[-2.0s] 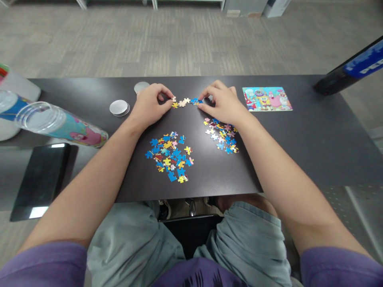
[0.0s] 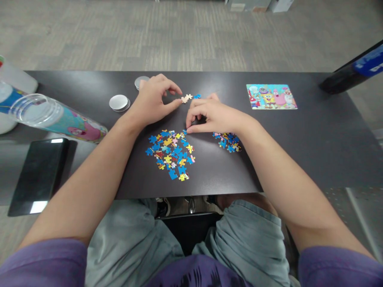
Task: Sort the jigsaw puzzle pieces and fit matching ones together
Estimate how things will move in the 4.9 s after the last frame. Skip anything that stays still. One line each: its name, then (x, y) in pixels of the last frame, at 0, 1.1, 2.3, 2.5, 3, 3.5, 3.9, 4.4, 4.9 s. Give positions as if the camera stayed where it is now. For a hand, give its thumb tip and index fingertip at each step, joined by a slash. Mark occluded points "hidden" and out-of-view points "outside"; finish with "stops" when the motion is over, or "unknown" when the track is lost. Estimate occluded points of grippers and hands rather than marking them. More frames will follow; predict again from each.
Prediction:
blue puzzle piece: (197, 96) (198, 97) (199, 98) (205, 105) (211, 112) hidden hidden hidden hidden
yellow puzzle piece: hidden hidden hidden (180, 98) (183, 104) (182, 108) (189, 108) (211, 112) hidden
pale pink puzzle piece: (184, 100) (184, 100) (184, 100) (184, 100) (184, 100) (184, 100) (185, 100) (185, 100) (191, 115)
left hand: (181, 102)/(181, 96) (176, 102)/(175, 99) (174, 99)/(178, 93) (174, 98)/(179, 91) (180, 103)/(183, 96) (174, 100)/(181, 88) (179, 103)/(186, 97) (182, 101)/(182, 101) (187, 116)/(190, 112)
right hand: (185, 132)/(189, 129) (200, 107)/(197, 104) (204, 101)/(198, 96) (205, 102)/(207, 107) (205, 106)/(211, 111) (196, 110)/(191, 104) (195, 111)/(192, 112) (205, 108)/(204, 108) (197, 107)/(198, 109)

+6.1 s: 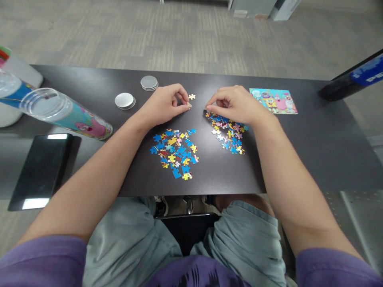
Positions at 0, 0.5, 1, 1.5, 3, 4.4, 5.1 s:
pile of pink, blue and yellow puzzle pieces: (228, 132) (228, 132) (228, 132) (228, 132) (228, 132) (228, 132) (216, 128)
pale pink puzzle piece: (189, 105) (192, 115) hidden hidden hidden hidden hidden
cream puzzle piece: (192, 96) (192, 96) (193, 96) (195, 111) hidden hidden hidden
left hand: (188, 109)/(186, 104) (190, 106)/(193, 92) (189, 114)/(193, 97) (191, 113)/(191, 108) (192, 107)/(188, 108) (192, 108)/(189, 109) (196, 107)/(196, 108)
right hand: (206, 109)/(205, 111) (206, 107)/(203, 105) (206, 108)/(203, 104) (207, 108)/(204, 105) (207, 107)/(205, 105) (219, 90)/(213, 91) (206, 140)/(215, 111)

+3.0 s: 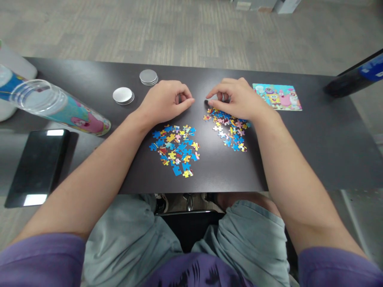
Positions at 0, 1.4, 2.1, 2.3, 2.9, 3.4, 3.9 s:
pile of mostly blue and yellow puzzle pieces: (175, 148) (175, 148) (175, 148) (175, 148) (175, 148) (182, 148) (176, 136)
pile of pink, blue and yellow puzzle pieces: (229, 129) (229, 129) (222, 122) (220, 112) (229, 115) (237, 117) (237, 117)
left hand: (193, 103)/(189, 104) (193, 104)/(190, 105) (197, 104)/(197, 104) (196, 103)/(198, 103) (194, 98)/(197, 101) (189, 153)/(183, 115) (199, 149)/(200, 128)
right hand: (208, 103)/(206, 101) (221, 84)/(215, 86) (207, 137)/(217, 107) (207, 121)/(209, 105) (212, 113)/(218, 103) (198, 131)/(202, 117) (195, 129)/(200, 115)

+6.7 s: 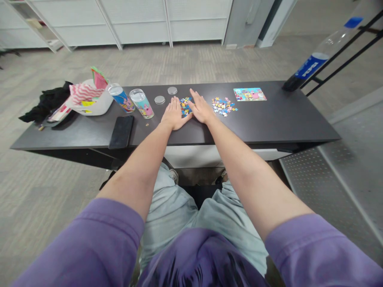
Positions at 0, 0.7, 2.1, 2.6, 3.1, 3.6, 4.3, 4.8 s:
left hand: (190, 114)/(176, 98) (184, 129)/(185, 116) unknown
right hand: (183, 107)/(186, 97) (189, 124)/(191, 115) (191, 106)/(186, 99) (193, 103)/(189, 101) (198, 104)/(196, 106) (193, 114)/(192, 113) (194, 116)/(194, 116) (192, 116)/(193, 117)

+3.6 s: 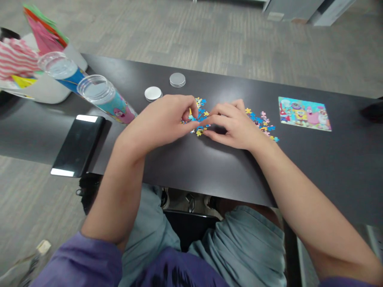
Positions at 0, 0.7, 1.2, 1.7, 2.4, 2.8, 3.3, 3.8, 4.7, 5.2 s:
left hand: (192, 124)/(193, 119) (187, 131)/(187, 128) (181, 122)/(191, 123) (180, 120)/(181, 119) (181, 119)/(184, 117) (182, 123)/(185, 119) (181, 117)/(185, 112) (189, 131)/(182, 109) (185, 127)/(185, 120) (188, 131)/(194, 133)
right hand: (202, 131)/(200, 127) (202, 134)/(202, 131) (199, 131)/(201, 132) (199, 131)/(201, 129) (193, 136)/(197, 134) (204, 111)/(203, 107) (207, 113)/(207, 106) (207, 110)/(203, 103) (204, 121)/(203, 110) (203, 123)/(202, 111)

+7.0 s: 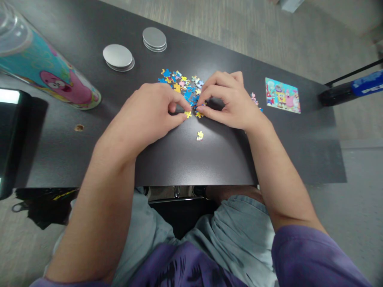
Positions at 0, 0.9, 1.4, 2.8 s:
bright yellow puzzle piece: (189, 114) (190, 116) (189, 113) (195, 129)
yellow and dark puzzle piece: (199, 114) (207, 93) (214, 109) hidden
left hand: (184, 114)/(187, 110) (192, 119)/(200, 117) (189, 116)/(193, 105) (191, 129)/(193, 128)
right hand: (196, 108)/(196, 107) (209, 98)/(202, 94) (205, 117)/(215, 113) (199, 134)/(202, 128)

